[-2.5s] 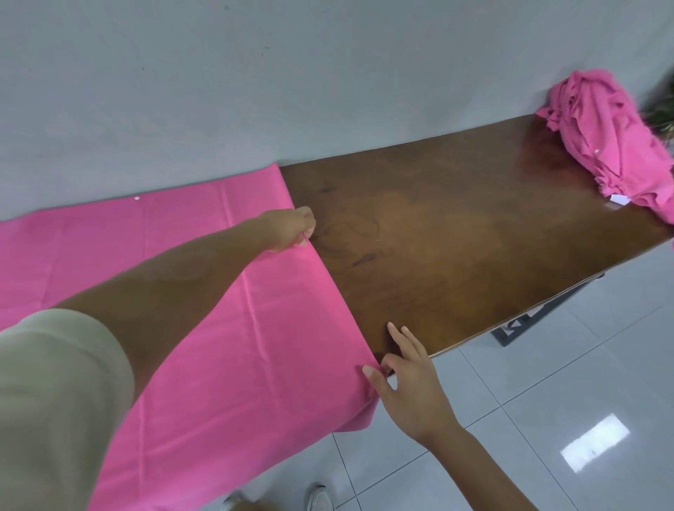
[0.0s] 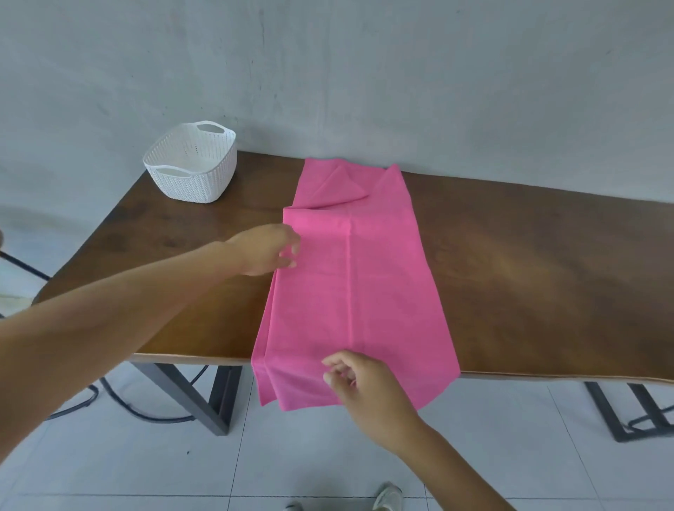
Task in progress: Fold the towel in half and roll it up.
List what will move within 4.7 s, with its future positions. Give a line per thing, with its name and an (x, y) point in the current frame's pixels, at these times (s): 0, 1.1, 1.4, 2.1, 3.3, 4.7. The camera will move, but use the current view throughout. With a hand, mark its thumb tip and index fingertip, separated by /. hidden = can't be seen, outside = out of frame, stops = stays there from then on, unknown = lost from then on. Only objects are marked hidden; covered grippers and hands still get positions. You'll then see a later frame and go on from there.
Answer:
left hand: (290, 265)/(289, 257) (381, 328)/(380, 301) (380, 328)/(379, 301) (381, 329)/(380, 300) (381, 329)/(379, 302) (364, 224)/(357, 218)
right hand: (328, 371)/(321, 363) (460, 383)/(456, 392) (440, 421)/(439, 397) (419, 455)/(413, 449) (437, 486)/(429, 467) (418, 256)/(410, 253)

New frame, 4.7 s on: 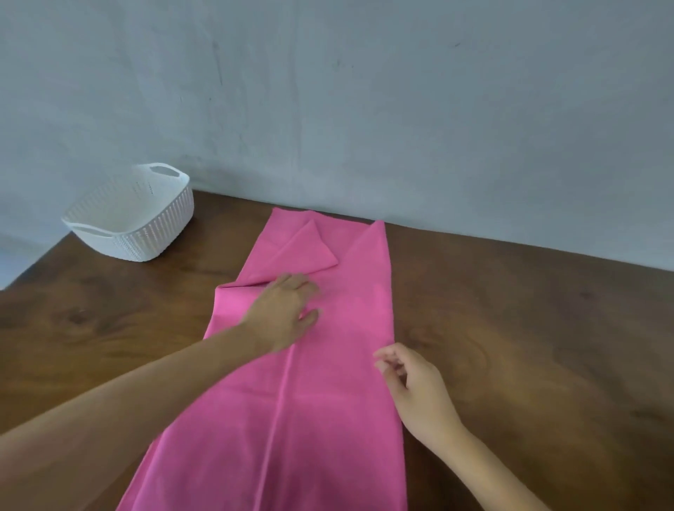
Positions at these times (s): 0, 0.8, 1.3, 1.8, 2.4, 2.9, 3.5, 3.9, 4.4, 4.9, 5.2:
pink folded towel: (300, 385) (300, 355) (301, 331) (307, 321) (306, 329) (301, 316) (296, 337) (294, 373) (291, 403) (267, 488) outside
left hand: (317, 311)/(314, 296) (317, 253)/(302, 253) (291, 225)/(269, 232) (283, 206)/(268, 214) (286, 218)/(268, 219) (281, 195)/(280, 198) (258, 200)/(243, 205) (245, 263)/(235, 265) (237, 334)/(231, 336) (189, 434)/(181, 444) outside
right hand: (381, 363)/(371, 359) (374, 264)/(366, 257) (355, 234)/(349, 237) (353, 225)/(365, 231) (378, 239)/(379, 232) (385, 229)/(400, 234) (408, 246)/(410, 247) (397, 297)/(397, 299) (406, 353)/(396, 345) (411, 462)/(396, 445) outside

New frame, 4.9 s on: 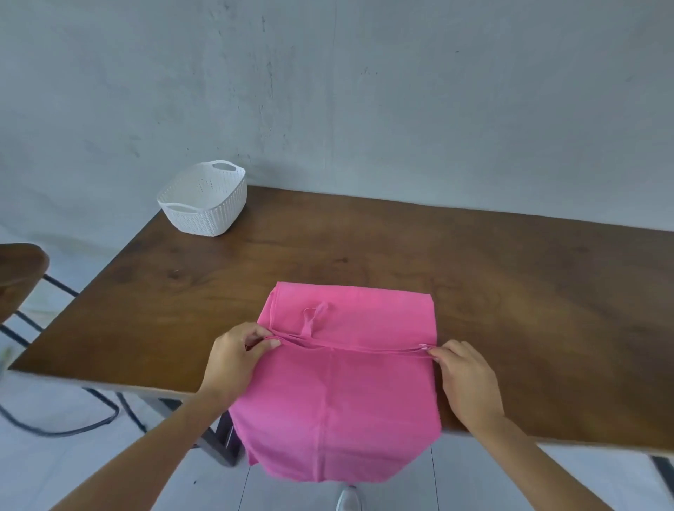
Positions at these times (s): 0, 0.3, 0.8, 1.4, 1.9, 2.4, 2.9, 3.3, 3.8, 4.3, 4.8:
pink folded towel: (339, 379) (324, 432) (311, 506) outside outside (374, 469) (373, 432) (386, 403) (387, 366) (382, 327) (379, 284)
left hand: (277, 343)/(275, 347) (256, 403)/(249, 409) (218, 426)/(205, 440) (244, 429)/(228, 440) (257, 388)/(253, 398) (279, 385)/(274, 393) (307, 356)/(300, 358) (315, 310)/(306, 312) (324, 268)/(318, 281) (326, 235)/(321, 246) (329, 204)/(325, 211)
right hand: (446, 370)/(433, 355) (446, 423)/(444, 426) (455, 470)/(471, 475) (473, 472)/(491, 492) (476, 450)/(493, 473) (490, 433)/(502, 446) (474, 388)/(480, 395) (461, 333)/(467, 338) (447, 280)/(455, 285) (436, 244)/(442, 249) (427, 213)/(433, 220)

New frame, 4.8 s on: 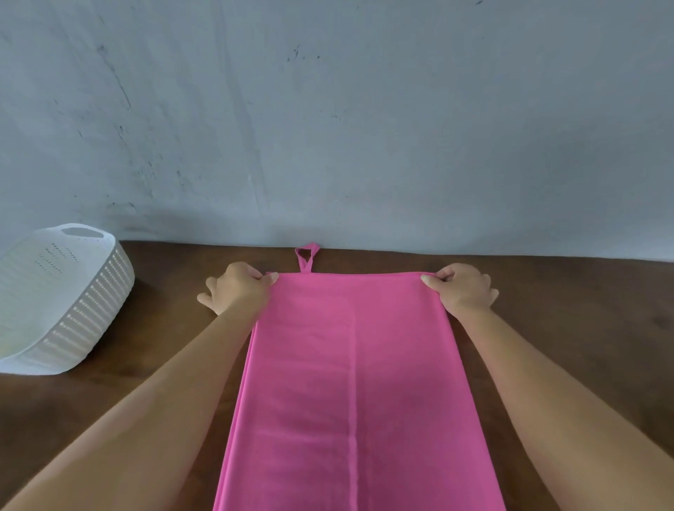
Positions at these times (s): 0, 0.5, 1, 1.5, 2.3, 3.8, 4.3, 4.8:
pink folded towel: (356, 400) (355, 364) (355, 394) (359, 455) (352, 491) outside outside outside
left hand: (272, 271)/(265, 286) (279, 239)/(269, 253) (283, 254)/(267, 253) (413, 372)/(417, 365) (455, 383)/(444, 369) (268, 328)/(265, 334) (288, 476)/(295, 406) outside/(288, 490)
right hand: (424, 273)/(433, 281) (418, 242)/(428, 257) (429, 295)/(442, 294) (465, 430)/(475, 428) outside unknown

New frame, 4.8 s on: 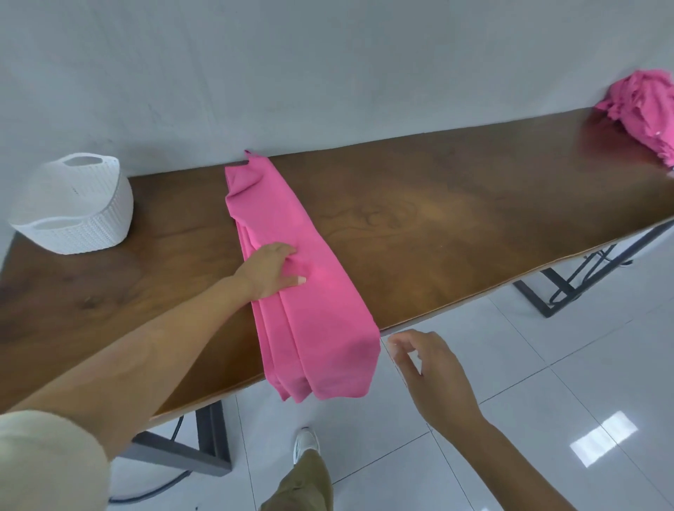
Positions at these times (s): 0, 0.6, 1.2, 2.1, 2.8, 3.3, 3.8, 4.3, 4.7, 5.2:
pink folded towel: (305, 284) (298, 287) (293, 273) (278, 242) (276, 239) (273, 234) (273, 231) (285, 259) (301, 297) (345, 335)
left hand: (302, 281)/(291, 249) (288, 260)/(280, 247) (262, 203)/(249, 198) (255, 176)/(241, 169) (232, 167)/(233, 181) (234, 158)/(233, 164) (231, 148)/(214, 162) (237, 191)/(228, 197) (266, 246)/(255, 253) (321, 315)/(302, 326)
right hand: (395, 344)/(386, 343) (341, 281)/(338, 277) (314, 227)/(310, 226) (276, 165)/(253, 166) (270, 161)/(270, 160) (272, 161)/(271, 160) (272, 149)/(290, 147) (287, 191)/(298, 190) (311, 257)/(319, 257) (368, 319)/(378, 317)

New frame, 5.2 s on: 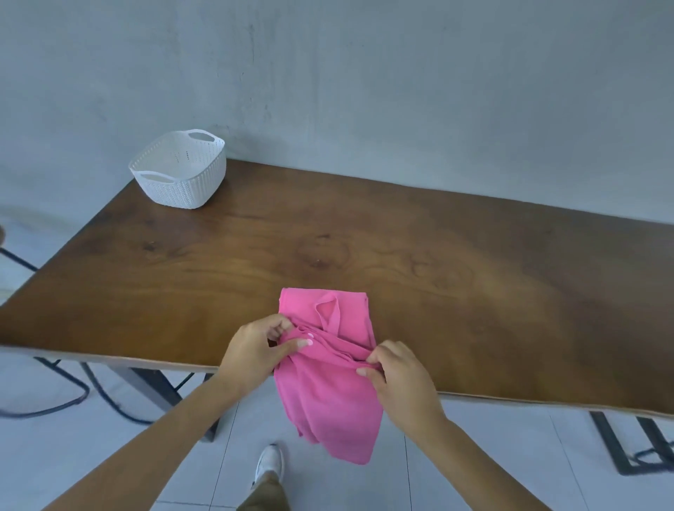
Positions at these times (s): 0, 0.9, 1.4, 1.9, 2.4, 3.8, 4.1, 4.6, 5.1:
pink folded towel: (331, 374) (371, 467) (357, 474) (366, 449) (357, 431) (362, 344) (362, 326) (366, 288) (366, 263)
left hand: (311, 343)/(290, 346) (343, 362)/(324, 362) (356, 377)/(331, 376) (347, 375)/(319, 368) (347, 356)/(329, 355) (344, 265)/(331, 263) (346, 231)/(328, 229) (350, 199)/(335, 204) (354, 178)/(332, 186)
right hand: (360, 369)/(371, 373) (450, 361)/(463, 378) (451, 376)/(463, 389) (434, 388)/(449, 399) (427, 373)/(445, 376) (384, 275)/(391, 271) (382, 244)/(389, 242) (385, 209)/(395, 215) (382, 189)/(399, 196)

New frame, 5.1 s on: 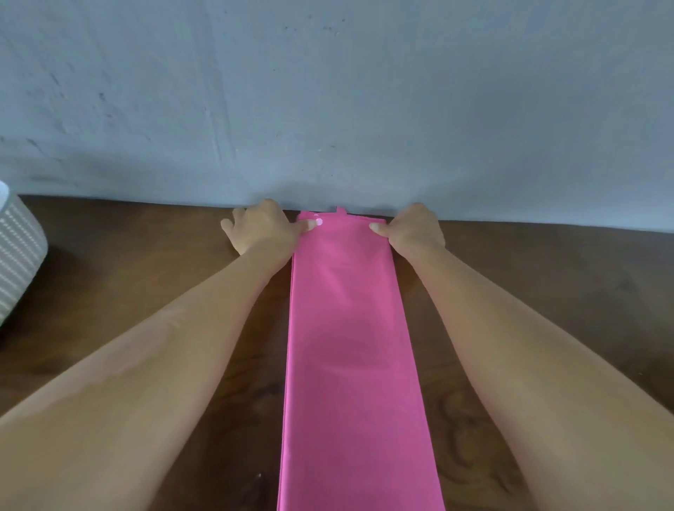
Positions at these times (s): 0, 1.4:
pink folded towel: (353, 369) (361, 504)
left hand: (319, 217)/(281, 232) (395, 398)/(412, 343)
right hand: (368, 226)/(395, 233) outside

